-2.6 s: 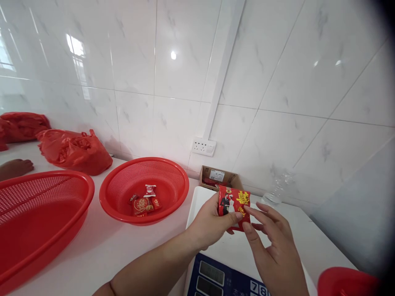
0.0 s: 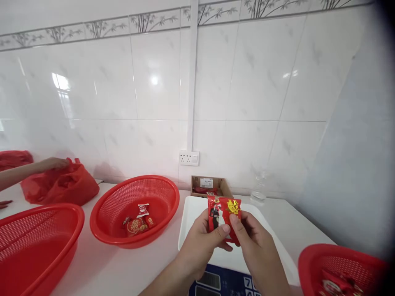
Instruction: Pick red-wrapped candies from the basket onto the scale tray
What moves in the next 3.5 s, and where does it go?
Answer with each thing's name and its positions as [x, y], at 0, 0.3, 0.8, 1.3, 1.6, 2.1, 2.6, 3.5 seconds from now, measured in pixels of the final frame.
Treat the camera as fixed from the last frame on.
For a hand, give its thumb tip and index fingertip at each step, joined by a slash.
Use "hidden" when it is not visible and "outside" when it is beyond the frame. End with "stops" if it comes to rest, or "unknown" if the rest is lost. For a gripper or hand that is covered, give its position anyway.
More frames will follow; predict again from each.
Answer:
red bride-and-groom candy packet: [224, 217] [208, 203] [219, 211] [228, 225] [239, 243] [268, 282] [249, 265] outside
red bride-and-groom candy packet: hidden hidden hidden hidden outside outside [287, 291] outside
small orange-red candy: hidden hidden hidden outside [216, 215] stops
left hand: [235, 222]/[231, 212] [216, 207]/[213, 199] [222, 212]/[223, 206] [232, 226]/[233, 217] [243, 247]/[244, 231] [271, 286]/[263, 245] [273, 292]/[277, 291] outside/[274, 260]
right hand: [233, 212]/[227, 213] [244, 222]/[242, 211] outside/[392, 288] outside unknown

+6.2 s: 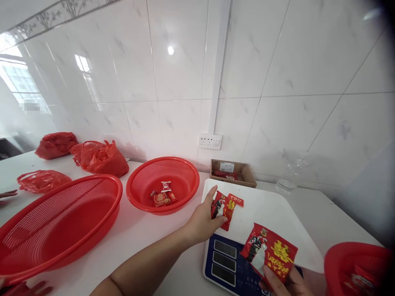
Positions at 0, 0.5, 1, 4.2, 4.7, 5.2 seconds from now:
red bride-and-groom candy packet: hidden hidden [273, 252] hidden hidden outside
left hand: [226, 220]/[215, 186] [231, 237]/[229, 214] [229, 220]/[226, 203] unknown

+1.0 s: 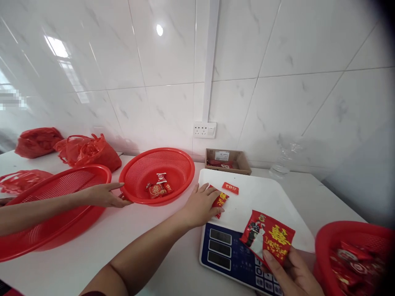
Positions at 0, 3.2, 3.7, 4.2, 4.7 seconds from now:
red bride-and-groom candy packet: [268, 238] hidden hidden outside outside
red bride-and-groom candy packet: hidden outside [360, 280] stops
right hand: [265, 247]/[264, 236] outside outside unknown

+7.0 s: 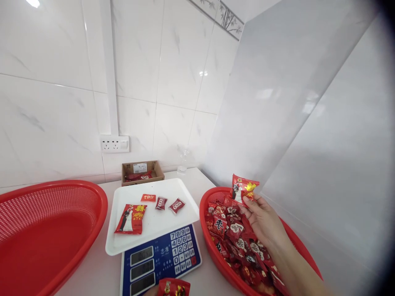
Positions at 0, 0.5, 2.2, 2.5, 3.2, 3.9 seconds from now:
red bride-and-groom candy packet: hidden outside outside outside [173, 293] outside
red bride-and-groom candy packet: [244, 190] [218, 231] [218, 231] [218, 231] hidden hidden
long maroon snack packet: hidden hidden [251, 214] [206, 206] [157, 221] [157, 221]
right hand: [244, 196]/[248, 195] [247, 228]/[244, 214] [250, 206]/[248, 206] [203, 198]/[202, 198] [165, 194]/[166, 193] [164, 197]/[167, 192]

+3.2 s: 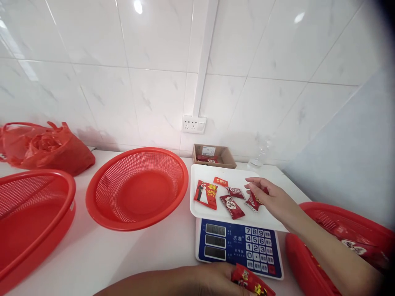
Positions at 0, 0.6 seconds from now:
red bride-and-groom candy packet: [253, 283] [251, 295]

